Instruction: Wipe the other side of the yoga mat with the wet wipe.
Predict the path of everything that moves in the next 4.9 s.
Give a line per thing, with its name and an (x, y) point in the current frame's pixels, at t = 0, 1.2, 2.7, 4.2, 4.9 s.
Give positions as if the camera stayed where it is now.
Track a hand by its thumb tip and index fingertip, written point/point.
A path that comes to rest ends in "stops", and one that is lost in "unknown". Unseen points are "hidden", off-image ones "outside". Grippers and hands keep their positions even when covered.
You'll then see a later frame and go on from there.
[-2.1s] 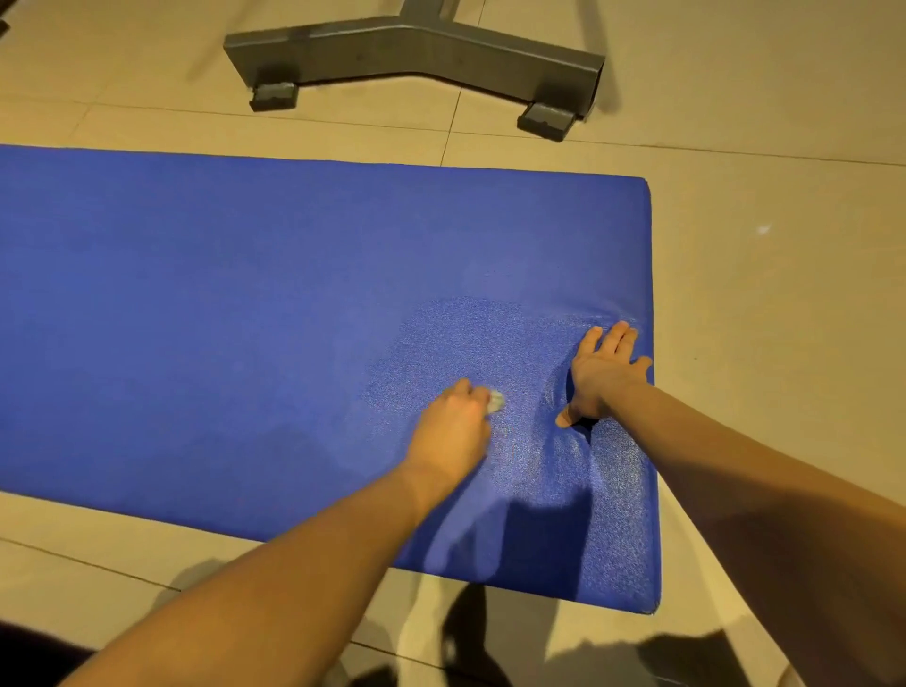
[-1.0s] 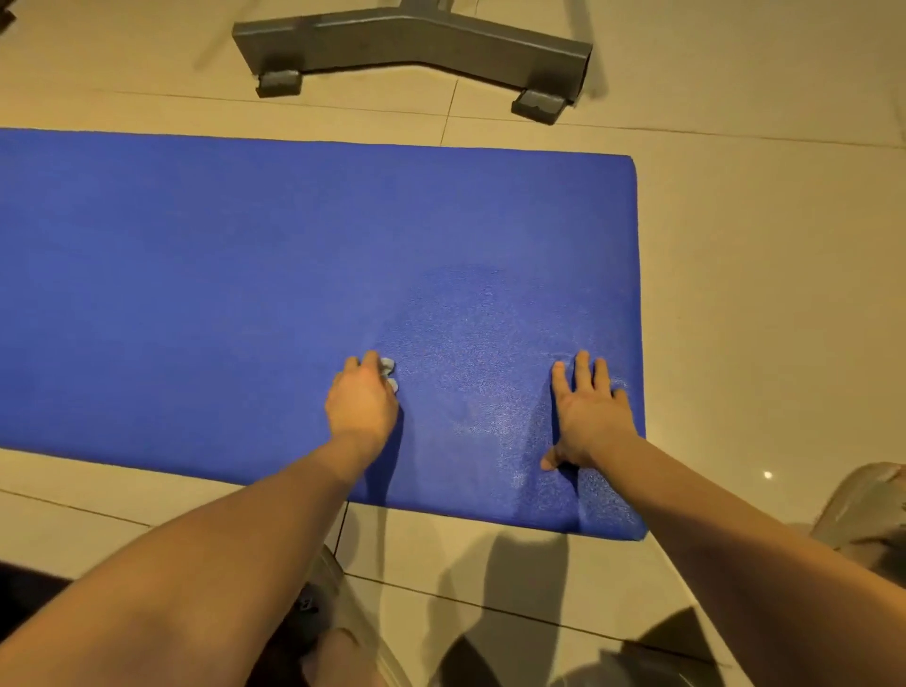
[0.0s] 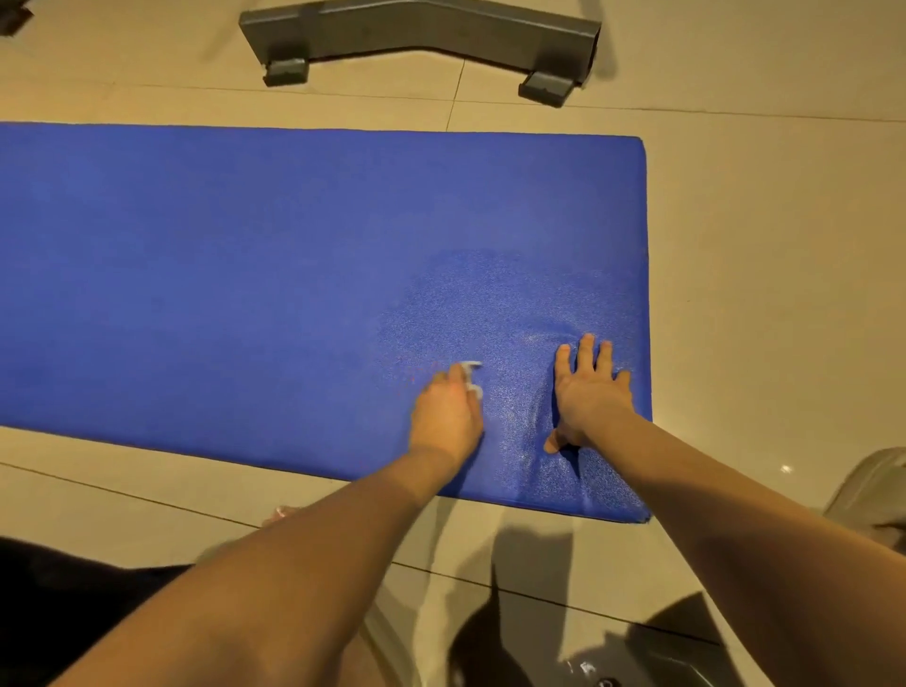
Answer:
crumpled white wet wipe: (471, 375) (438, 386) (407, 414) (367, 440) (458, 462)
left hand: (468, 386)/(469, 372) (427, 395)/(425, 394) (404, 418)/(397, 417) (362, 451)/(362, 452) (449, 476)/(454, 468)
right hand: (543, 448)/(567, 341) (530, 477)/(558, 366) stops

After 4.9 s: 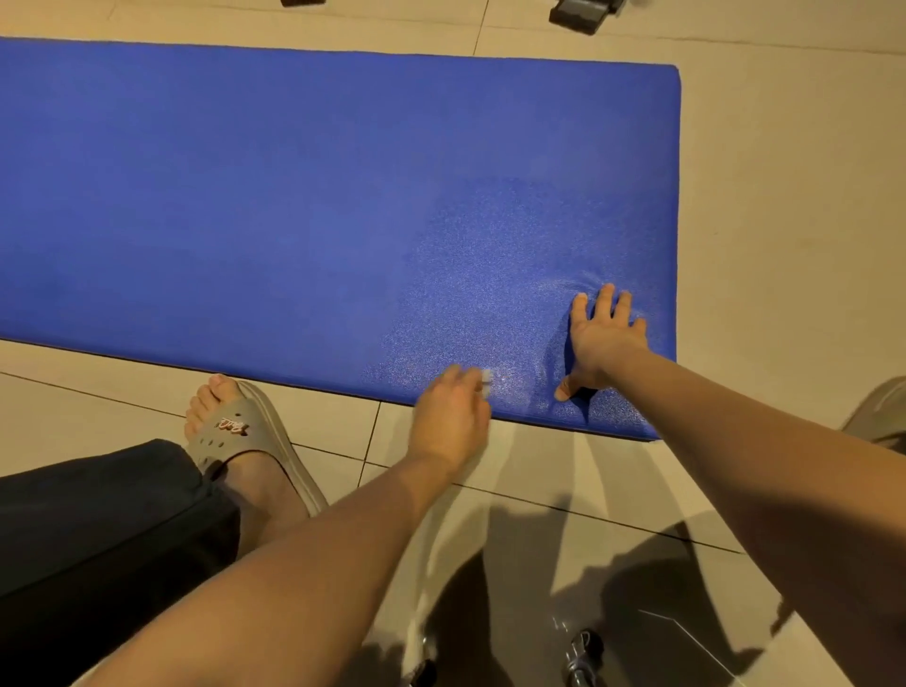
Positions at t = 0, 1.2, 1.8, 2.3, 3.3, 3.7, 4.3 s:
crumpled white wet wipe: (484, 381) (434, 382) (446, 394) (419, 379) (380, 367) (264, 347) (341, 345)
left hand: (476, 393)/(480, 387) (430, 394)/(433, 384) (432, 400)/(437, 402) (413, 389)/(420, 398) (374, 376)/(369, 388) (259, 348)/(252, 365) (320, 352)/(332, 348)
right hand: (552, 399)/(583, 292) (590, 389)/(621, 333) (490, 401)/(526, 337) (444, 414)/(484, 341) (452, 423)/(483, 351) (403, 377)/(444, 307) (405, 397)/(441, 306)

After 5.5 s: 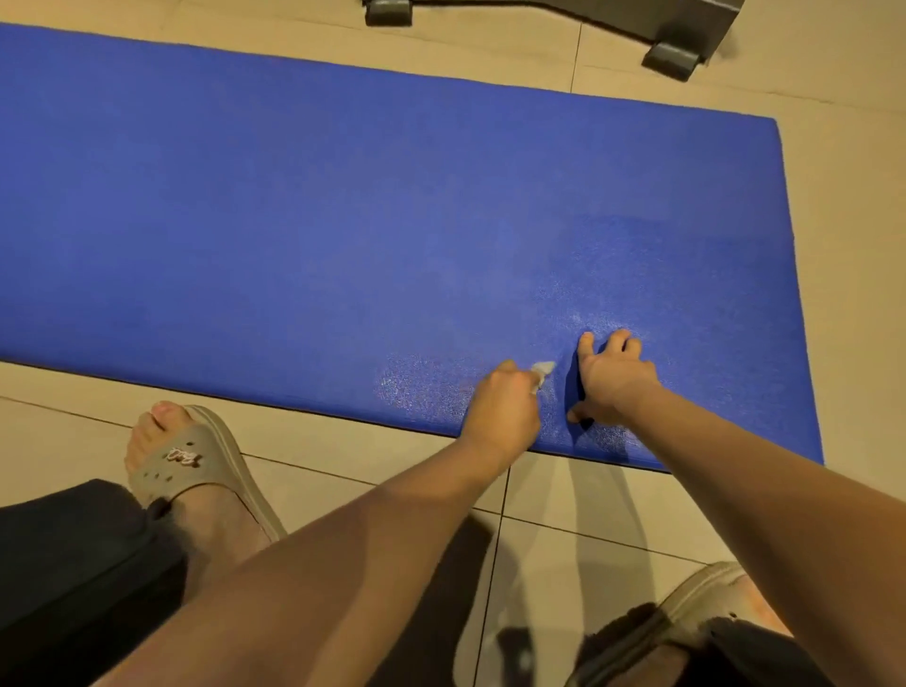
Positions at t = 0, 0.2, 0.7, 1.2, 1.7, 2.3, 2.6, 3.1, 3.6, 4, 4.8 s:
crumpled white wet wipe: (541, 373) (501, 359) (498, 341) (404, 322) (519, 337) (536, 330) (469, 303) (545, 310) (437, 282) (513, 285) (482, 264)
left hand: (522, 388)/(530, 375) (486, 368)/(487, 363) (483, 347)/(489, 353) (398, 320)/(394, 332) (511, 338)/(514, 327) (526, 332)/(526, 335) (457, 308)/(459, 314) (534, 313)/(537, 316) (428, 291)/(431, 294) (497, 294)/(503, 292) (466, 273)/(472, 277)
right hand: (564, 418)/(590, 330) (563, 416)/(591, 329) (565, 416)/(591, 330) (565, 414)/(591, 330) (564, 414)/(590, 330) (565, 416)/(592, 329) (564, 419)/(594, 329) (537, 402)/(604, 302) stops

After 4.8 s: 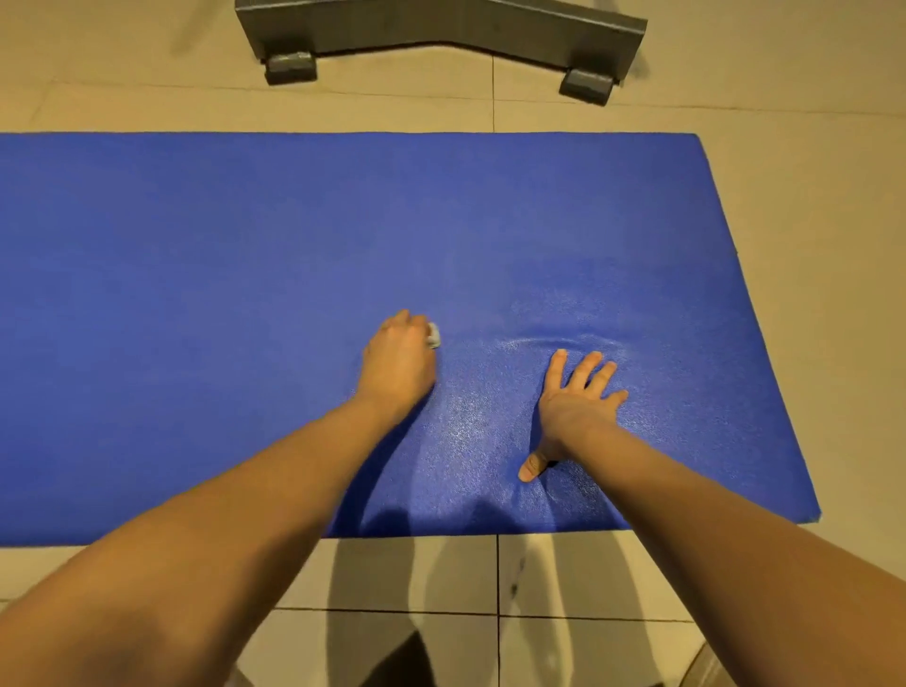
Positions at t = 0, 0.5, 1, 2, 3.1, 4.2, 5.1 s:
crumpled white wet wipe: (432, 336) (513, 328) (379, 324) (485, 292) (447, 258) (401, 278) (393, 276)
left hand: (416, 348)/(424, 351) (498, 335)/(503, 341) (373, 329)/(371, 332) (475, 298)/(476, 305) (435, 264)/(443, 273) (387, 288)/(391, 299) (379, 286)/(386, 297)
right hand: (513, 474)/(569, 351) (515, 476)/(568, 351) (515, 469)/(566, 353) (491, 424)/(565, 320) (492, 422)/(563, 320) (489, 413)/(547, 313) (427, 410)/(483, 302)

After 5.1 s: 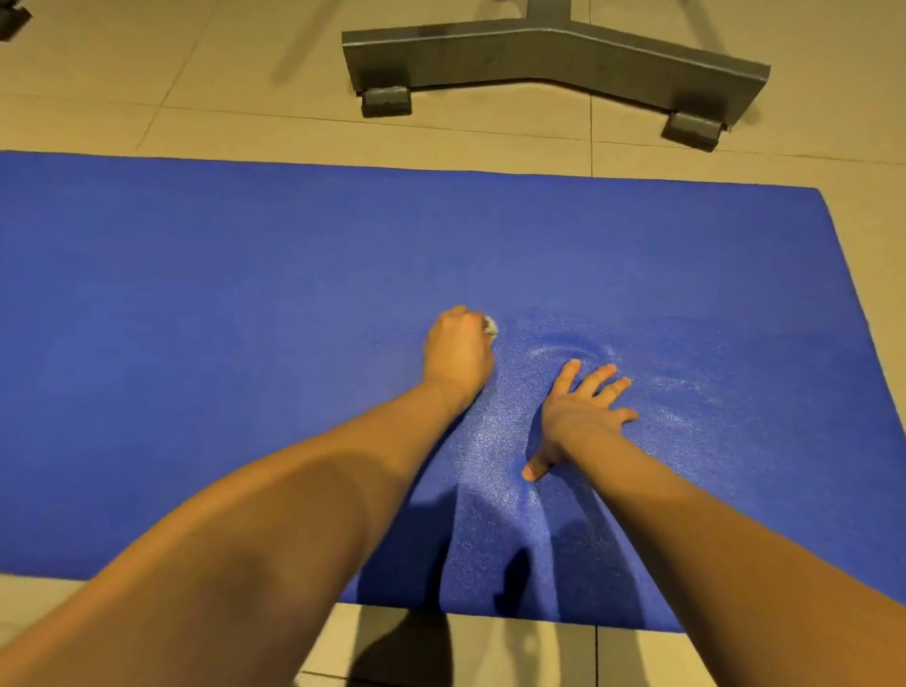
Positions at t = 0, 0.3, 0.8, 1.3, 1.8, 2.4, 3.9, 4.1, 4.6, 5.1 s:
crumpled white wet wipe: (490, 327) (414, 313) (469, 341) (339, 352) (470, 366) (454, 385) (350, 434) (443, 441) (318, 452) (440, 476)
left hand: (474, 336)/(480, 348) (399, 327)/(409, 333) (456, 346)/(460, 355) (327, 356)/(325, 365) (458, 371)/(460, 369) (440, 398)/(449, 401) (340, 444)/(352, 451) (434, 455)/(442, 459) (309, 458)/(313, 462) (430, 486)/(433, 487)

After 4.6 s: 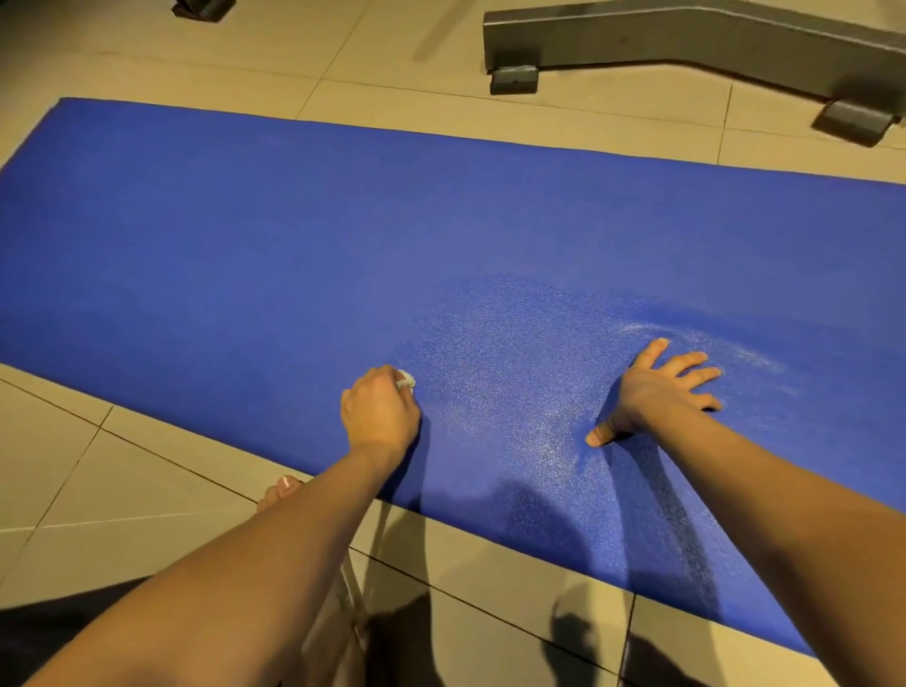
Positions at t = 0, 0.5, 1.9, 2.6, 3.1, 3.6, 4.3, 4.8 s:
crumpled white wet wipe: (405, 381) (508, 423) (517, 466) (472, 461) (385, 424) (482, 490) (482, 487) (392, 460)
left hand: (398, 384)/(399, 389) (496, 428)/(499, 431) (506, 478)/(510, 486) (465, 465)/(463, 464) (377, 425)/(371, 424) (475, 488)/(476, 492) (475, 486)/(477, 490) (385, 461)/(390, 465)
right hand: (577, 446)/(666, 342) (575, 446)/(667, 343) (541, 552)/(565, 415) stops

